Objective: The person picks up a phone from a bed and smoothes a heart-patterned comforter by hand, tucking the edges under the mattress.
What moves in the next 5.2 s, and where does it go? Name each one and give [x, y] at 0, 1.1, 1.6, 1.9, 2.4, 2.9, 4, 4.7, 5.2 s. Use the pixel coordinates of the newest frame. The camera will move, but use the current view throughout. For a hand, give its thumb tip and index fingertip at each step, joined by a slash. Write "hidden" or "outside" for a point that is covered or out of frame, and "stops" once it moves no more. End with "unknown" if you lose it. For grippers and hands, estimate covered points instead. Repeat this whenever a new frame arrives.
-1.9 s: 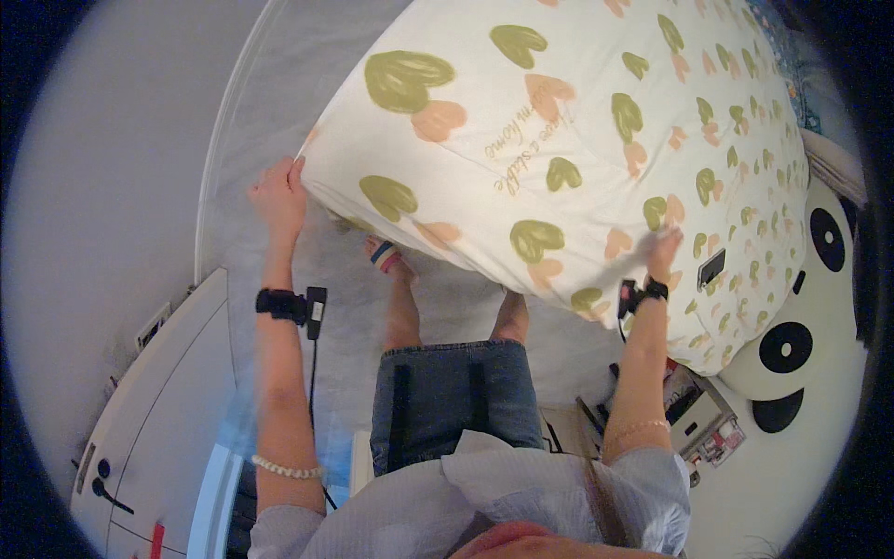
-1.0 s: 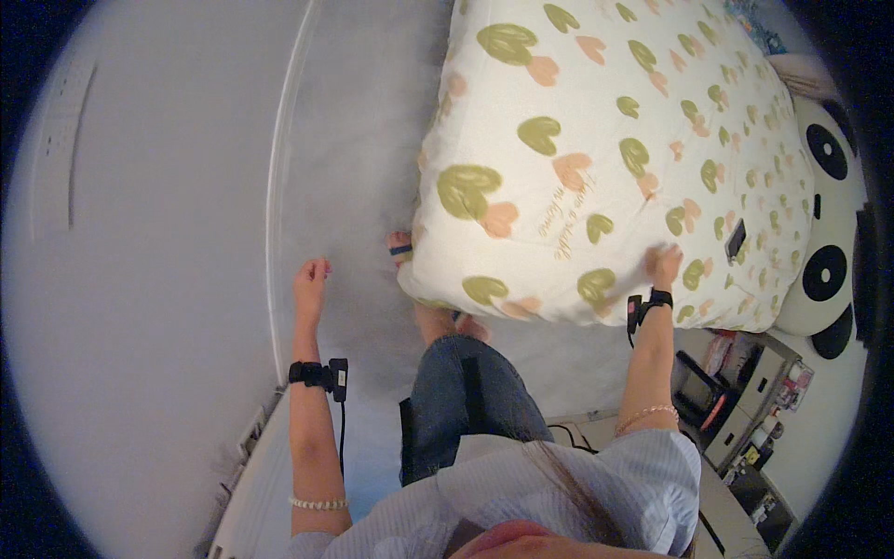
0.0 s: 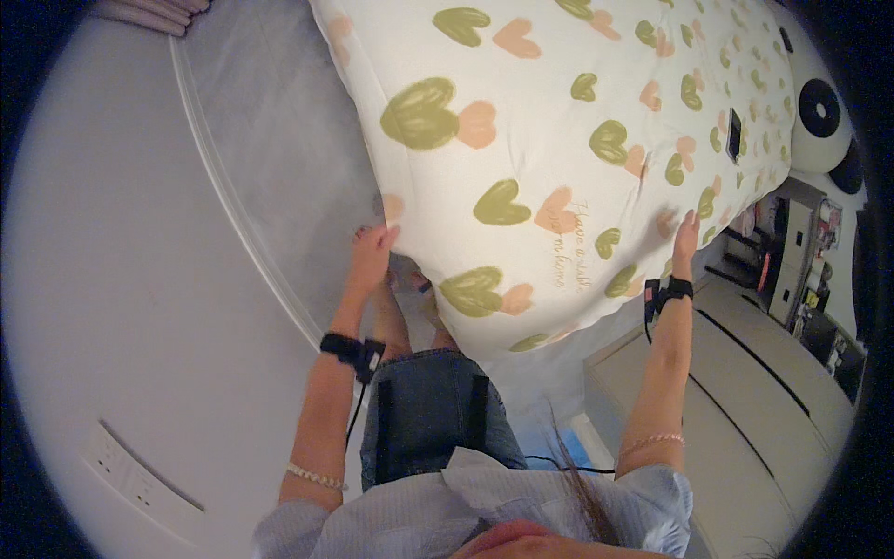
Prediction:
heart-patterned comforter: [629, 119] [617, 50] [613, 39] [572, 41] [557, 43] [558, 25] outside outside outside
left hand: [402, 223]/[398, 222] [257, 140]/[265, 149] [296, 108]/[287, 127] [259, 142]/[247, 166] [228, 54]/[217, 74] [303, 62]/[266, 61] [224, 91]/[227, 112] [195, 110]/[203, 119] [169, 75]/[177, 81]
right hand: [688, 204]/[695, 204] [603, 105]/[610, 99] [527, 145]/[522, 127] [685, 202]/[687, 212] [259, 204]/[261, 198] [680, 160]/[678, 165] outside [530, 1]/outside [207, 29]/[211, 30]

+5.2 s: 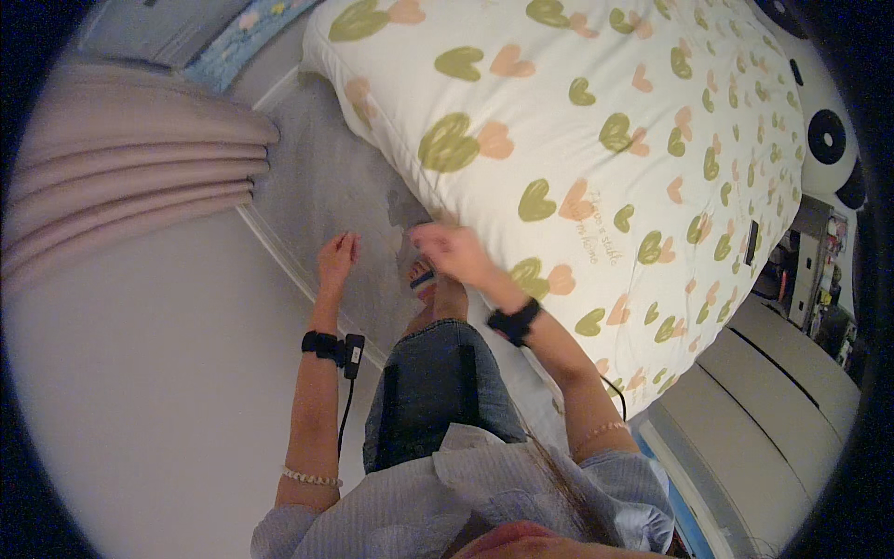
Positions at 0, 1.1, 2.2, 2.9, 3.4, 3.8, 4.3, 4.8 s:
heart-patterned comforter: [657, 154] [639, 122] [617, 35] [619, 20] [662, 69] [639, 100] [629, 82] [668, 97]
left hand: [348, 235]/[355, 239] [278, 95]/[284, 104] [307, 34]/[311, 51] [299, 44]/[301, 54] [468, 5]/outside [487, 26]/outside [463, 36]/outside outside
right hand: [427, 243]/[421, 234] [325, 119]/[331, 115] [398, 66]/[390, 65] outside [580, 78]/[575, 78] [645, 303]/[644, 314] outside [663, 241]/[672, 252]

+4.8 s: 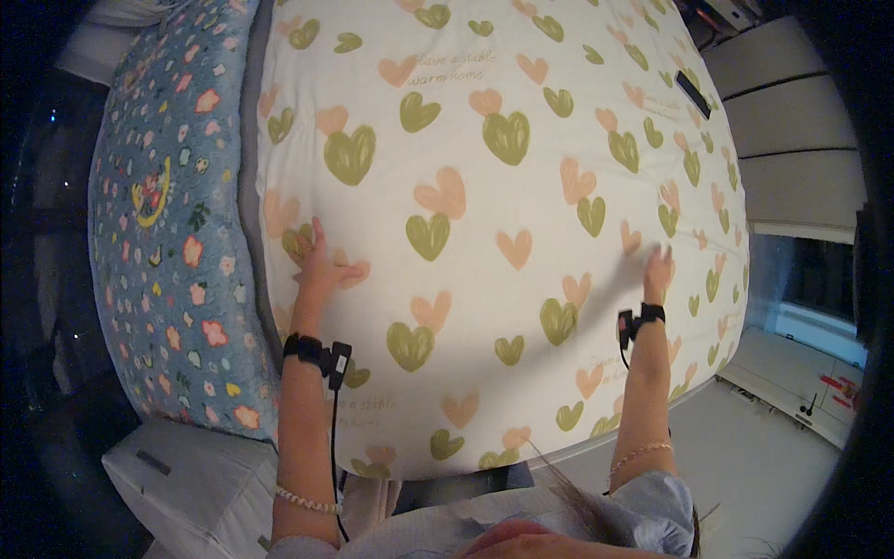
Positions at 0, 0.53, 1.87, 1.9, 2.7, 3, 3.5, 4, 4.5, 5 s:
heart-patterned comforter: [524, 168] [492, 136] [422, 128] [451, 116] [483, 208] [498, 247] [514, 293] [596, 267] [682, 266] [718, 274]
left hand: [361, 269]/[310, 219] [369, 280]/[330, 226] [374, 269]/[327, 220] [373, 270]/[327, 219] [331, 391]/[312, 378] [340, 425]/[334, 423] [333, 423]/[320, 412] [501, 468]/[493, 452] [647, 346]/[642, 318] [707, 419]/[711, 412]
right hand: [648, 251]/[661, 242] [288, 167]/[293, 162] [414, 92]/[409, 81] [453, 76]/[450, 65] [361, 344]/[351, 318] [402, 375]/[395, 356] [457, 382]/[465, 355] [566, 469]/[568, 466] [596, 477]/[589, 474] [680, 448]/[671, 445]

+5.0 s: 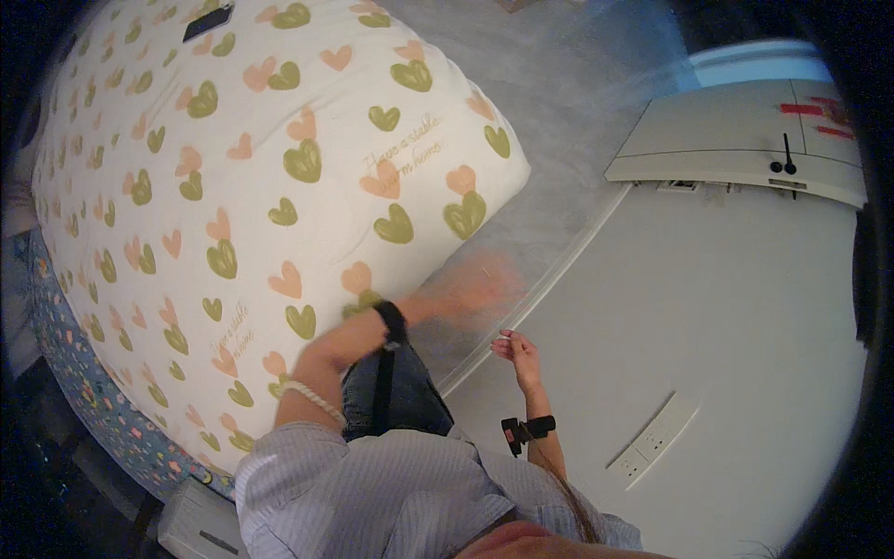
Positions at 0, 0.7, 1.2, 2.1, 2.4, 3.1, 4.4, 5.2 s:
heart-patterned comforter: [217, 182] [239, 148] [241, 123] [196, 55] [182, 29] [178, 55] [174, 41] [147, 36]
left hand: [495, 285]/[505, 267] [540, 196]/[543, 184] [493, 114]/[478, 98] [420, 1]/[416, 10] outside outside outside outside
right hand: [515, 334]/[502, 334] [588, 272]/[577, 274] [616, 197]/[608, 203] [554, 11]/[553, 18] outside outside outside outside

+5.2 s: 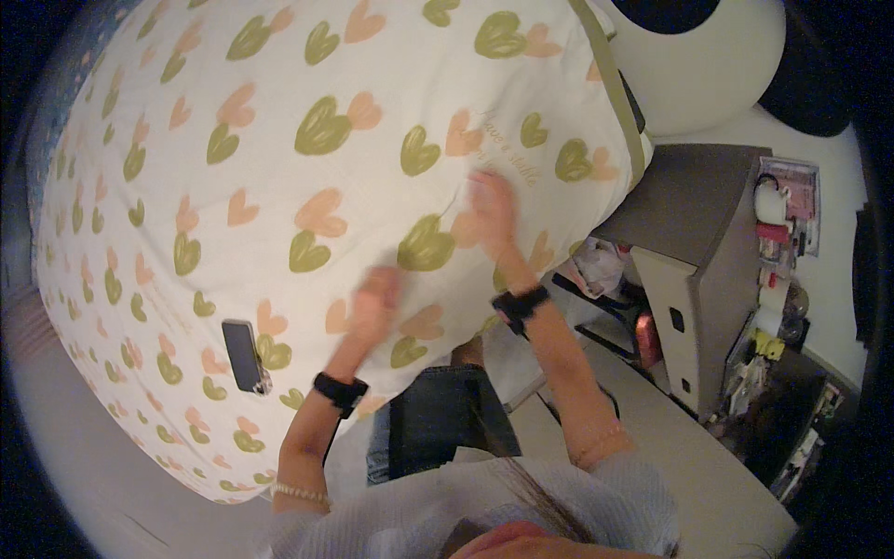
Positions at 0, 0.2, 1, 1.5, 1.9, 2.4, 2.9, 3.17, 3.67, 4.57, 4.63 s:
heart-patterned comforter: [286, 182] [315, 135] [262, 135] [233, 116] [212, 138] [217, 161] [251, 217] [261, 240] [174, 249] stops
left hand: [395, 287]/[397, 274] [329, 237]/[319, 212] [312, 214]/[250, 209] [310, 221]/[244, 215] [317, 219]/[253, 213] [313, 223]/[251, 220] [304, 228]/[257, 219] [397, 318]/[385, 296] [370, 412]/[371, 411] [346, 501]/[349, 497] [344, 502]/[346, 498]
right hand: [476, 193]/[479, 179] [343, 206]/[326, 180] [374, 94]/[374, 70] outside outside outside [403, 118]/[402, 88] [437, 273]/[437, 242] [468, 332]/[473, 330] [269, 428]/[274, 420] [264, 430]/[269, 422]

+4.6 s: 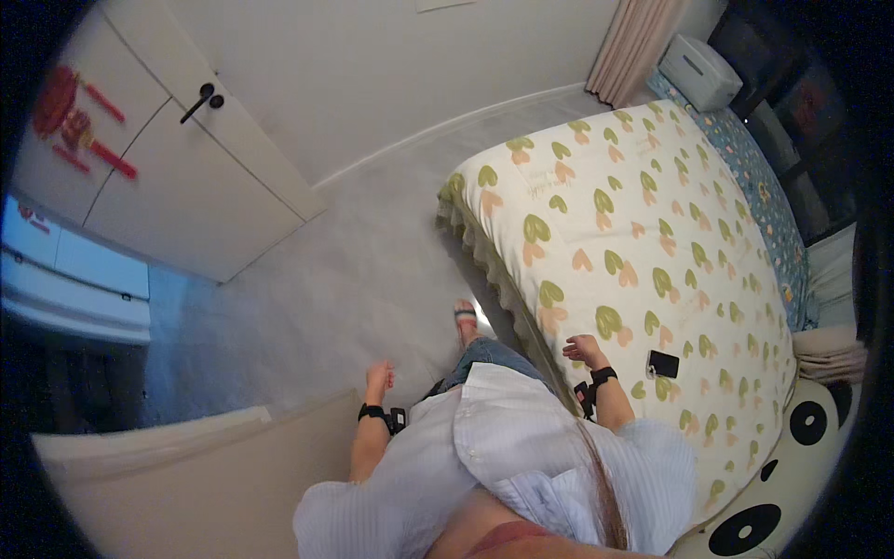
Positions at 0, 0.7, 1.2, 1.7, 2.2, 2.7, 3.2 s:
left hand: [385, 356]/[391, 362] [328, 237]/[333, 242] [382, 123]/[383, 128] [488, 74]/[487, 80] [565, 65]/[563, 70] [610, 64]/[609, 68] [645, 59]/[644, 63]
right hand: [573, 334]/[568, 336] [518, 201]/[516, 205] [515, 219]/[512, 224] [550, 183]/[545, 187] [575, 181]/[573, 186] [607, 148]/[606, 153] [658, 152]/[658, 156]

